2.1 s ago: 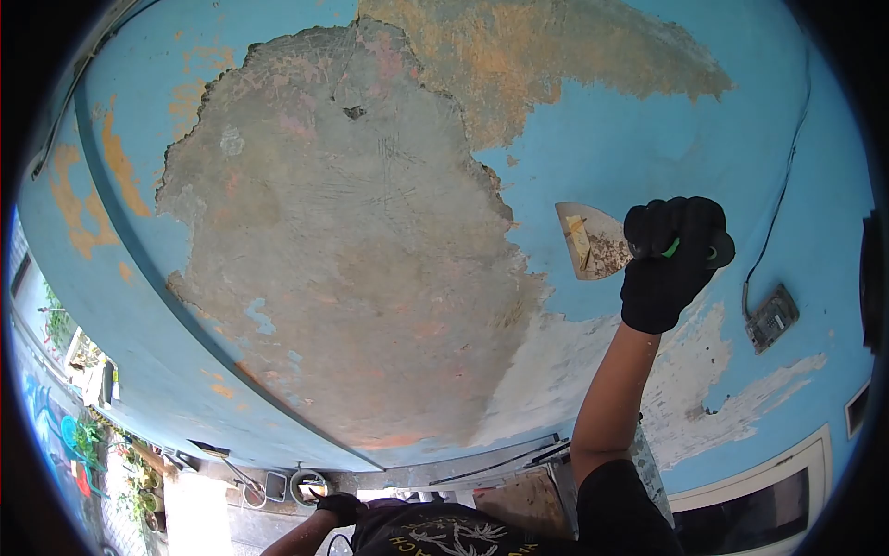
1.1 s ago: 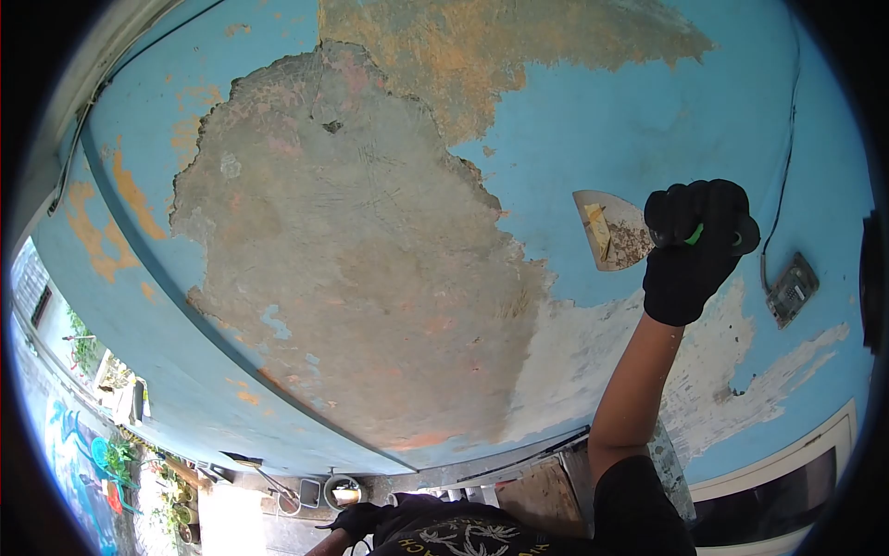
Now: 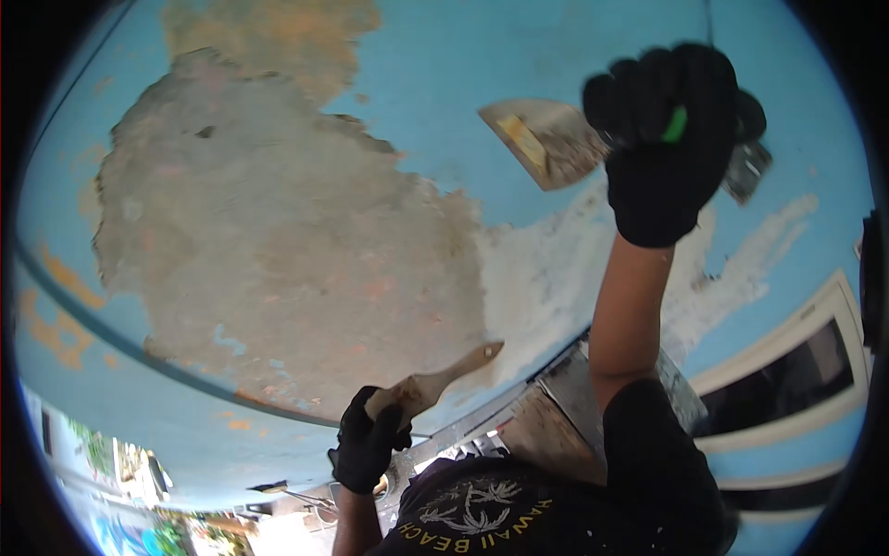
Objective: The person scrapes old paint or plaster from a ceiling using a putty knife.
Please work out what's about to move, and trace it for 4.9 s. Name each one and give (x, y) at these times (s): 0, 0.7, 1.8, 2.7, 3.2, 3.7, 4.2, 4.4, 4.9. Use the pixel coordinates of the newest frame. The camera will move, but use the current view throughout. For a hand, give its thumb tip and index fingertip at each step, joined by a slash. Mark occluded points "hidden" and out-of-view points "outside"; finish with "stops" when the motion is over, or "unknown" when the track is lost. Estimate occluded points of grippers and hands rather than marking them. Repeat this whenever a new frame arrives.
putty knife with black and green handle: (608, 135) (784, 293) (363, 89) (394, 70) (406, 73) (384, 94) (406, 97) (404, 68) (425, 74)
paintbrush with wooden handle: (424, 388) (589, 389) hidden hidden hidden hidden hidden hidden hidden
left hand: (395, 407)/(395, 406) (577, 413)/(566, 386) (302, 292)/(299, 294) (288, 279)/(296, 291) stops

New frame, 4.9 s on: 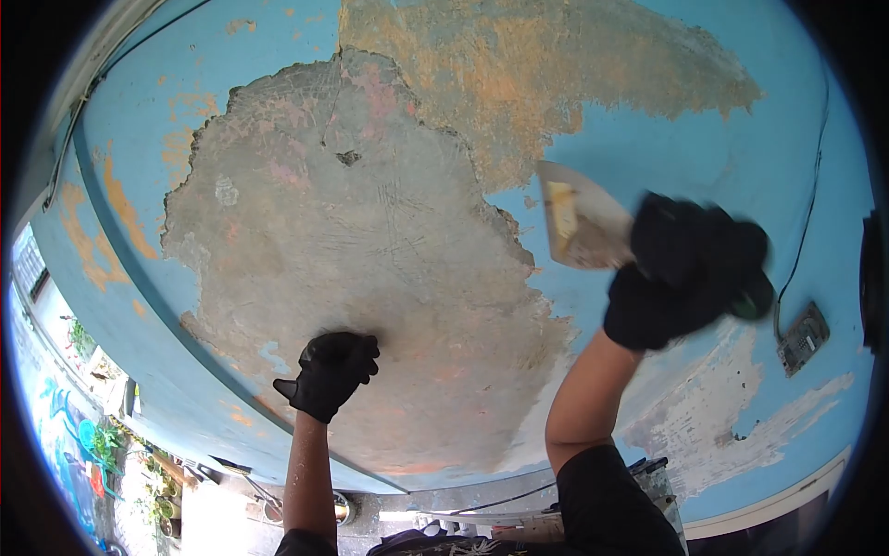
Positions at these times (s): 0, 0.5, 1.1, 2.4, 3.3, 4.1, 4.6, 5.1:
putty knife with black and green handle: (635, 243) (635, 241) (625, 261) (638, 274) (626, 259) (564, 273) (451, 487) (386, 322)
left hand: (371, 341)/(373, 353) (371, 342)/(373, 354) (371, 339)/(374, 351) (369, 341)/(372, 354) (372, 342)/(375, 352) (371, 342)/(373, 354) (469, 475)/(471, 451) (273, 271)/(410, 234)
right hand: (746, 276)/(716, 265) (746, 261)/(703, 252) (723, 288)/(692, 268) (739, 276)/(707, 273) (729, 279)/(684, 278) (620, 256)/(595, 229) (424, 533)/(399, 467) (647, 417)/(652, 402)

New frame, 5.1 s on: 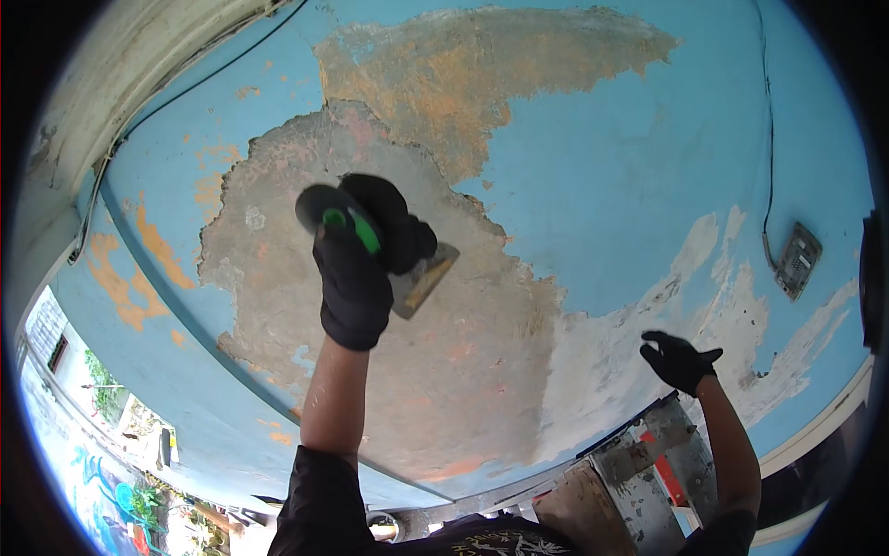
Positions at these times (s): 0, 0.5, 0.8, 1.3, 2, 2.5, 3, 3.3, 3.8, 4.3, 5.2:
putty knife with black and green handle: (385, 250) (423, 163) (437, 149) (441, 161) (450, 156) (427, 174) (435, 170) (447, 152) (474, 156) (452, 153) (450, 177)
left hand: (321, 222)/(392, 203) (469, 128)/(461, 130) (489, 138)/(474, 152) (503, 156)/(487, 158) (501, 161)/(486, 166) (488, 165)/(472, 170) (493, 161)/(480, 167) (505, 151)/(490, 156) (522, 154)/(504, 159) (506, 147)/(491, 153) (489, 147)/(482, 153)
right hand: (643, 350)/(647, 339) (635, 374)/(638, 388) (640, 380)/(648, 383) stops

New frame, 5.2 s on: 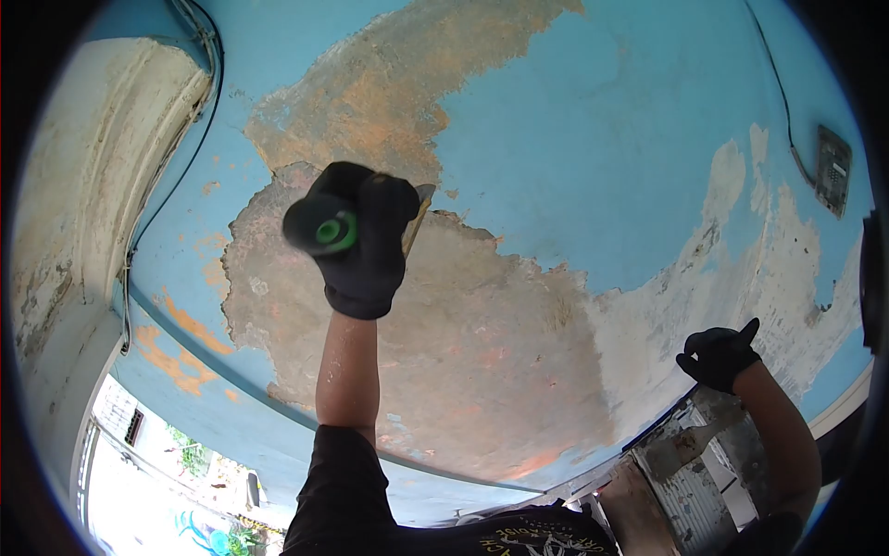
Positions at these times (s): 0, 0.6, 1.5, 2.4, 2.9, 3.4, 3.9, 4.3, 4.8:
putty knife with black and green handle: (361, 222) (367, 216) (385, 183) (395, 185) (402, 166) (408, 187) (400, 180) (432, 230) (546, 436)
left hand: (389, 176)/(388, 185) (376, 187)/(373, 187) (418, 155)/(415, 164) (442, 168)/(457, 158) (468, 150)/(458, 148) (460, 165)/(450, 143) (447, 170)/(443, 153) (486, 218)/(479, 211) (555, 421)/(549, 395)
right hand: (683, 360)/(695, 359) (683, 361)/(694, 358) (683, 360)/(695, 357) (682, 360)/(691, 359) (684, 374)/(709, 374) (686, 370)/(704, 376) (685, 370)/(706, 376) (686, 368)/(709, 370) (672, 361)/(685, 356)

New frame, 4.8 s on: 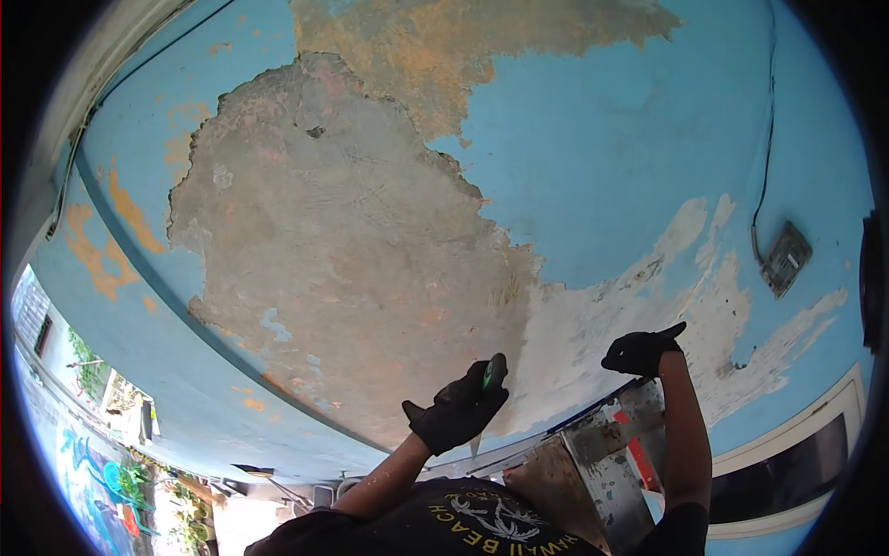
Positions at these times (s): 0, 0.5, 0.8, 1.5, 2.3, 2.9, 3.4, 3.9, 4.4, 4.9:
putty knife with black and green handle: (485, 403) (508, 401) (510, 367) (500, 147) (503, 149) (514, 160) (505, 159) (525, 162) stops
left hand: (497, 390)/(493, 364) (512, 416)/(505, 374) (485, 387)/(471, 348) (382, 309)/(389, 313) stops
right hand: (607, 360)/(617, 360) (492, 417)/(492, 369) (508, 359)/(495, 323) (593, 77)/(566, 123) (578, 127)/(561, 141) (579, 155)/(579, 166) (567, 141)/(556, 153) (619, 135)/(589, 163) (621, 136)/(594, 167) (615, 147)/(592, 160)

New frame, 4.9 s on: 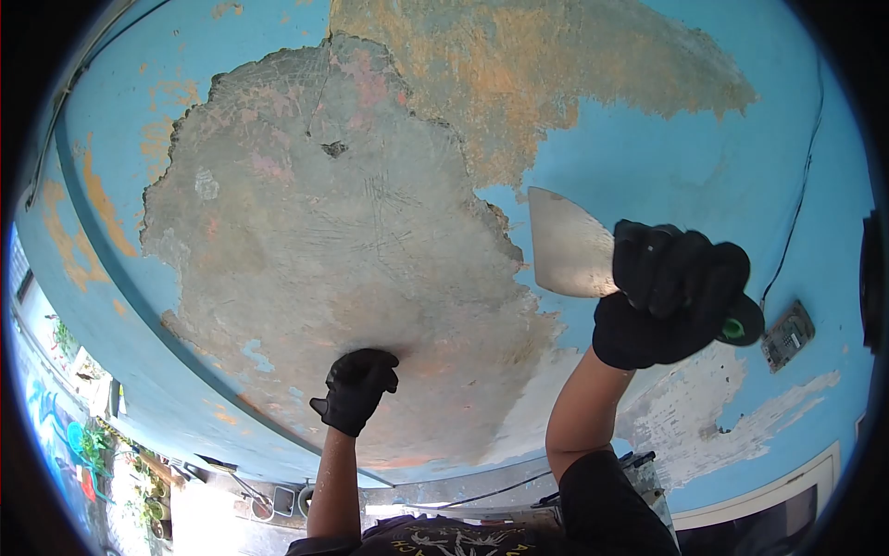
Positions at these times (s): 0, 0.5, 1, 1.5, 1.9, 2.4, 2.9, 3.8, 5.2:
putty knife with black and green handle: (625, 268) (630, 263) (599, 259) (590, 252) (621, 270) (573, 265) (537, 374) (386, 377) (472, 176)
left hand: (386, 359)/(393, 364) (386, 362)/(393, 365) (386, 361)/(394, 364) (386, 362)/(394, 366) (385, 363)/(393, 365) (386, 362)/(393, 366) (387, 364)/(392, 362) (434, 388)/(435, 363) (554, 164)/(537, 171)
right hand: (742, 299)/(706, 297) (759, 286)/(707, 291) (735, 276)/(672, 292) (718, 263)/(661, 275) (743, 290)/(702, 303) (711, 249)/(652, 282) (647, 433)/(602, 389) (590, 463)/(595, 443) (594, 453)/(600, 445)

